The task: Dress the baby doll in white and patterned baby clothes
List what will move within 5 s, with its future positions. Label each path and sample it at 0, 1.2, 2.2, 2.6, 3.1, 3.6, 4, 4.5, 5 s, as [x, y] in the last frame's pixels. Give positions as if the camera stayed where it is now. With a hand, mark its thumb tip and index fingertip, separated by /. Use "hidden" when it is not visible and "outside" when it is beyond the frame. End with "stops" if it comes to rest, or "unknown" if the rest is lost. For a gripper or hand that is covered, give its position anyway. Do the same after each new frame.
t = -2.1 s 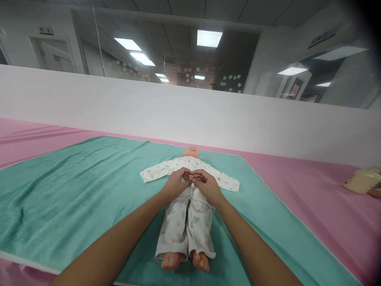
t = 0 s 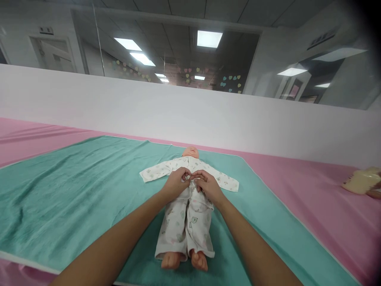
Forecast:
left hand: [189, 180]/[191, 176] [186, 174]/[191, 170] [148, 168]/[143, 169] [150, 169]/[145, 167] [148, 174]/[151, 162] [142, 169]/[137, 155] [140, 170]/[132, 155] [143, 173]/[144, 163] [163, 175]/[162, 163]
right hand: [197, 181]/[193, 175] [204, 176]/[202, 174] [234, 178]/[239, 184] [234, 179]/[239, 185] [236, 175]/[239, 181] [240, 175]/[243, 180] [246, 174]/[247, 180] [242, 179]/[244, 180] [218, 178]/[219, 172]

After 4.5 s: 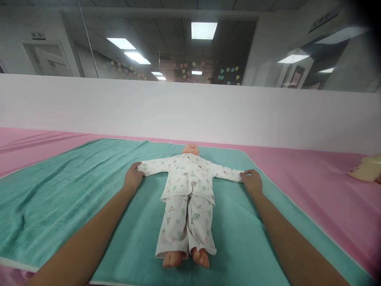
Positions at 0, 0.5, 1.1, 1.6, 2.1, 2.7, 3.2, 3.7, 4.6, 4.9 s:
left hand: [142, 174]/[142, 163] [162, 174]/[161, 162] [158, 169]/[156, 162] [159, 173]/[156, 162] stops
right hand: [243, 174]/[245, 174] [218, 174]/[219, 167] [218, 177]/[222, 168] [220, 177]/[222, 169] [226, 176]/[222, 169] [228, 179]/[222, 169] stops

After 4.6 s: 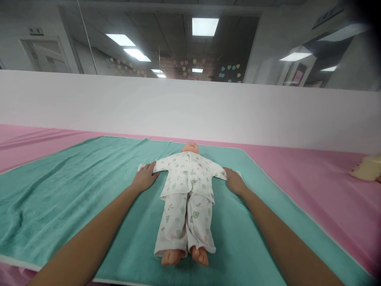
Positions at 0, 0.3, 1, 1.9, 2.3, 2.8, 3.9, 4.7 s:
right hand: [229, 178]/[222, 169] [230, 178]/[222, 168] [229, 178]/[222, 169] [202, 180]/[200, 168] [194, 268]/[197, 244] [210, 252]/[214, 260] [214, 218]/[208, 219] [225, 200]/[215, 190]

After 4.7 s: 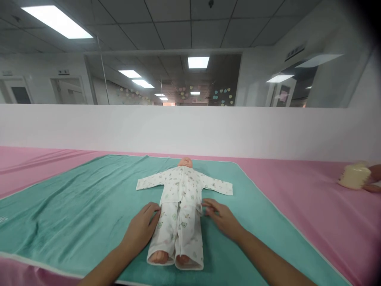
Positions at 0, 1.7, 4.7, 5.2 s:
right hand: [209, 207]/[203, 199] [226, 189]/[224, 193] unknown

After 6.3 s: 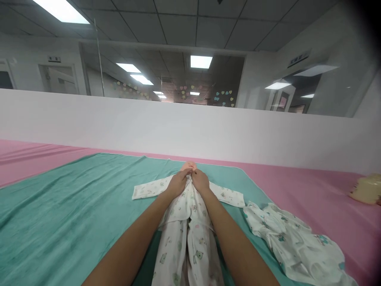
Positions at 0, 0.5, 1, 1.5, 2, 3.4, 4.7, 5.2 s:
left hand: [185, 178]/[192, 170] [189, 183]/[195, 182] [187, 187]/[194, 182] [187, 186]/[194, 182] [187, 185]/[194, 182] [186, 188]/[194, 185] [187, 197]/[196, 195] [186, 198]/[195, 197]
right hand: [194, 171]/[193, 178] [199, 178]/[199, 184] [191, 188]/[196, 193] [196, 185]/[197, 193] [196, 185]/[198, 192] [197, 185]/[196, 186] [193, 201]/[196, 206] [197, 205]/[201, 210]

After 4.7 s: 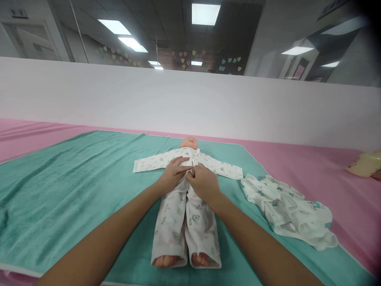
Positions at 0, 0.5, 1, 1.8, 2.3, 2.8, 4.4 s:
white patterned baby shirt: [189, 166] [190, 167] [189, 166] [189, 166] [188, 166] [188, 158] [188, 157]
white patterned baby pants: [186, 225] [186, 225] [186, 225] [186, 225] [186, 225] [186, 225] [188, 208]
left hand: [186, 170]/[195, 168] [184, 170]/[193, 169] [183, 172]/[191, 176] [184, 172]/[192, 176] [185, 174]/[182, 177] [158, 162]/[157, 161] [174, 169]/[174, 170]
right hand: [192, 173]/[195, 178] [195, 177]/[199, 180] [196, 177]/[199, 180] [198, 175]/[202, 178] [194, 172]/[200, 175] [219, 165]/[219, 170] unknown

